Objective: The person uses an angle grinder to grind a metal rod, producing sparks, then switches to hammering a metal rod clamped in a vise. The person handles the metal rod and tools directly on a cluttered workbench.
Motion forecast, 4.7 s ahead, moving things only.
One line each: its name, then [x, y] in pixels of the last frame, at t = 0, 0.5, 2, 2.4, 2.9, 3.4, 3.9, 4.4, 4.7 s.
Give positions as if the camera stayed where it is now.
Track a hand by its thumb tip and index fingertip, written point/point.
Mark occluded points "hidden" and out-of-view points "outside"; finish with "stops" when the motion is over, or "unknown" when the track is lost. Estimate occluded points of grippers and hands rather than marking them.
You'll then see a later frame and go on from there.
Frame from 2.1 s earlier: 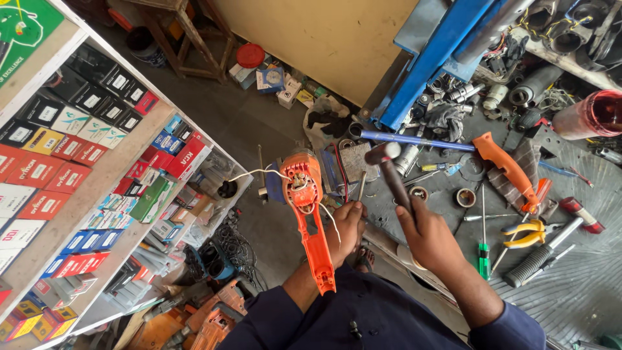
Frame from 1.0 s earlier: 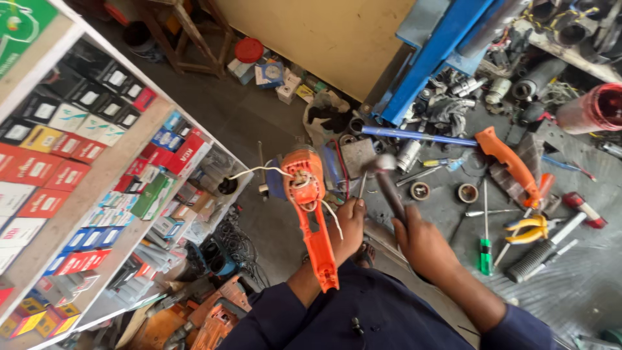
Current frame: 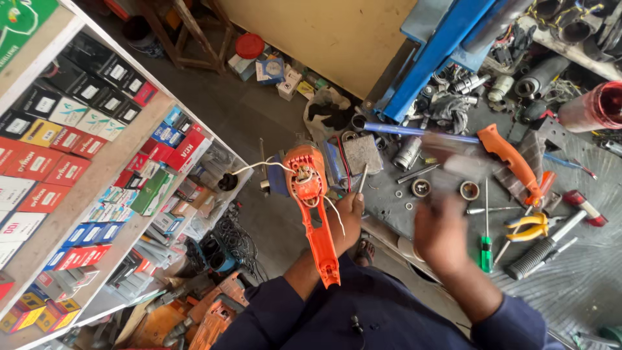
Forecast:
ball-peen hammer with dark handle: [449, 173] [569, 253] [589, 248] [530, 235] [383, 174] [387, 170] [387, 184] [411, 179] [429, 158]
left hand: [360, 195]/[358, 210] [360, 195]/[357, 208] [361, 194]/[356, 210] [351, 189]/[353, 200] [354, 190]/[352, 200] [353, 188]/[349, 194] stops
right hand: [424, 203]/[436, 195] [455, 220]/[450, 216] [525, 240]/[522, 219] [465, 243]/[471, 220] [394, 207]/[403, 198] [401, 204]/[410, 201] [397, 215]/[408, 206] [409, 212]/[417, 207] [430, 203]/[439, 193]

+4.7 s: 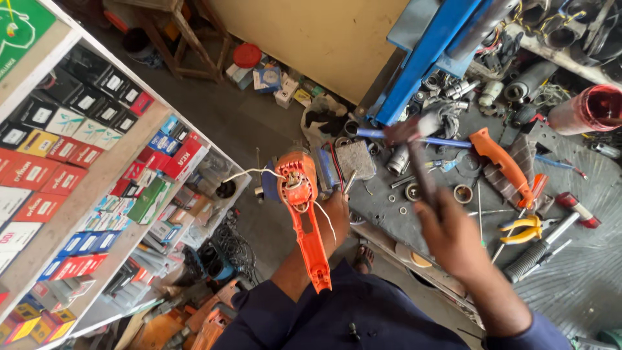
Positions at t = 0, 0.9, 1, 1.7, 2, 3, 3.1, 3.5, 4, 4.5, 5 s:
ball-peen hammer with dark handle: [420, 163] [412, 184] [384, 188] [385, 178] [559, 149] [385, 178] [382, 180] [383, 179] [400, 181] [425, 166] [400, 183]
thin metal rod: [350, 183] [350, 183] [348, 186] [354, 198] [361, 193] [351, 185] [349, 186] [349, 184] [349, 183] [351, 185] [350, 191]
left hand: [346, 197]/[340, 202] [345, 200]/[336, 206] [343, 199]/[337, 204] [347, 206]/[341, 208] [353, 209]/[357, 202] [346, 203]/[347, 204] [345, 203]/[344, 205] [342, 204]/[339, 208] [338, 206]/[336, 207] [349, 205]/[350, 210] [346, 207]/[356, 209]
right hand: [422, 208]/[431, 197] [420, 206]/[413, 217] [393, 223]/[406, 215] [399, 214]/[412, 208] [493, 197]/[502, 185] [395, 214]/[407, 207] [394, 213]/[406, 208] [395, 209]/[406, 206] [417, 221]/[421, 215] [419, 205]/[427, 203] [401, 217]/[409, 220]

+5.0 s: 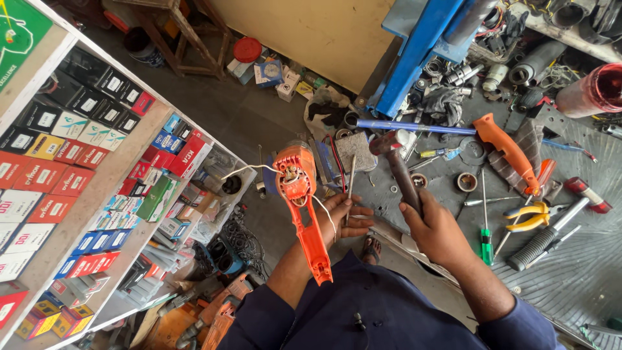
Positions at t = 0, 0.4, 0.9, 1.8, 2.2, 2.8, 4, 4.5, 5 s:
ball-peen hammer with dark handle: [400, 172] [390, 170] [385, 172] [471, 151] [454, 127] [599, 154] [389, 181] [455, 169] [432, 176]
thin metal rod: [351, 182] [350, 180] [351, 179] [351, 174] [350, 172] [351, 174] [347, 178] [351, 178] [371, 193]
left hand: [347, 199]/[358, 200] [350, 196]/[353, 196] [348, 192]/[344, 201] [347, 191]/[342, 196] [344, 194]/[340, 195] [343, 193]/[338, 193] [342, 191]/[335, 189] [347, 196]/[338, 200] [362, 209]/[372, 212]
right hand: [402, 207]/[411, 209] [396, 206]/[408, 206] [395, 203]/[407, 204] [431, 188]/[443, 183] [448, 184]/[460, 172] [498, 183]/[500, 173] [404, 203]/[412, 195] [431, 198]/[439, 194] [423, 208]/[443, 188]

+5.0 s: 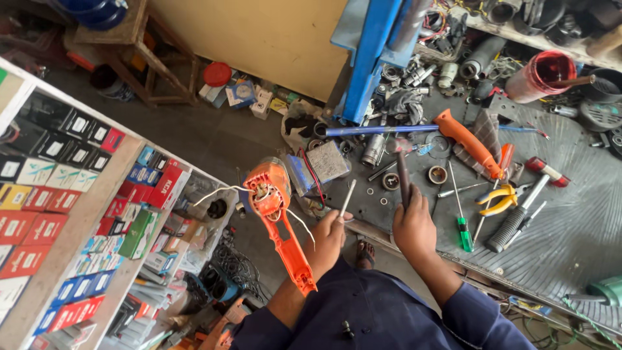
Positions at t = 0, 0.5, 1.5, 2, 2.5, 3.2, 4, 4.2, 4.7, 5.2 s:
thin metal rod: [348, 198] [377, 207] [510, 199] [496, 222] [480, 217] [425, 216] [338, 201] [327, 188] stops
striped gray-brown rag: [480, 141] [480, 141] [543, 102] [502, 229] [472, 244] [421, 262] [345, 262] [347, 249] [349, 247] [351, 231]
left hand: [341, 216]/[352, 217] [365, 224]/[377, 226] [505, 109]/[506, 102] [493, 222]/[488, 200] [460, 232]/[456, 214] [408, 239]/[402, 230] [335, 234]/[338, 230] [330, 212]/[337, 214] [332, 210]/[336, 220] [334, 205]/[340, 213]
right hand: [400, 207]/[415, 185] [396, 218]/[391, 201] [528, 211]/[530, 206] [509, 224]/[508, 215] [607, 269]/outside outside [338, 217]/[334, 220] [330, 196]/[325, 201] [417, 209]/[436, 188] [447, 211]/[462, 196]

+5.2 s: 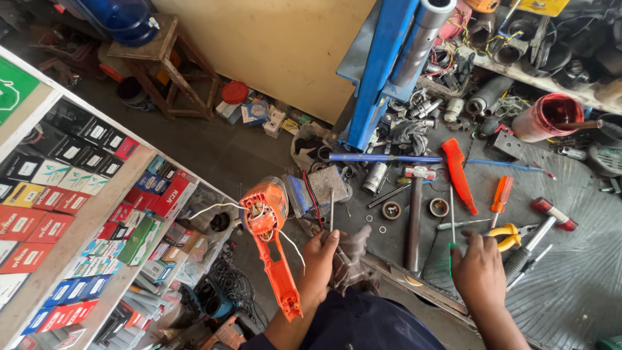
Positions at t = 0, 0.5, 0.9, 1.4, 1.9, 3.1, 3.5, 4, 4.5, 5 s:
ball-peen hammer with dark handle: [415, 206] [421, 197] [397, 199] [355, 199] [354, 200] [400, 161] [383, 181] [361, 202] [357, 192] [451, 148]
striped gray-brown rag: [351, 261] [351, 273] [350, 274] [350, 278] [349, 279] [346, 279] stops
right hand: [452, 248]/[468, 234] [414, 227]/[427, 214] [403, 232]/[394, 233] [369, 229]/[374, 238] [364, 233]/[371, 226] [408, 204]/[421, 200] [389, 219]/[400, 211] [375, 232]/[385, 226] [375, 221]/[384, 215] [428, 201]/[436, 188]

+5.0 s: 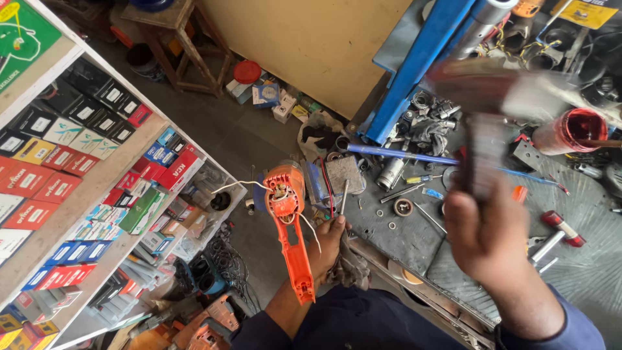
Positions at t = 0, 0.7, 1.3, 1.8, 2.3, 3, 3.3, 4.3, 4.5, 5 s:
ball-peen hammer with dark handle: [483, 151] [406, 196] [386, 200] [571, 230] [380, 194] [365, 194] [365, 194] [400, 173] [558, 145] [476, 152]
left hand: [342, 214]/[352, 227] [345, 213]/[353, 222] [346, 211]/[348, 220] [346, 206]/[351, 220] [348, 221]/[341, 225] [344, 224]/[334, 214] [337, 220]/[336, 227] [335, 222]/[338, 231] [342, 222]/[333, 220] [339, 222]/[315, 207]
right hand: [450, 201]/[458, 190] [400, 215]/[404, 213] [392, 224]/[403, 218] [508, 235]/[505, 215] [390, 229]/[400, 219] [380, 225]/[392, 222] [379, 225]/[392, 220] [408, 212]/[420, 208] [490, 200]/[491, 195] [456, 202]/[459, 204]

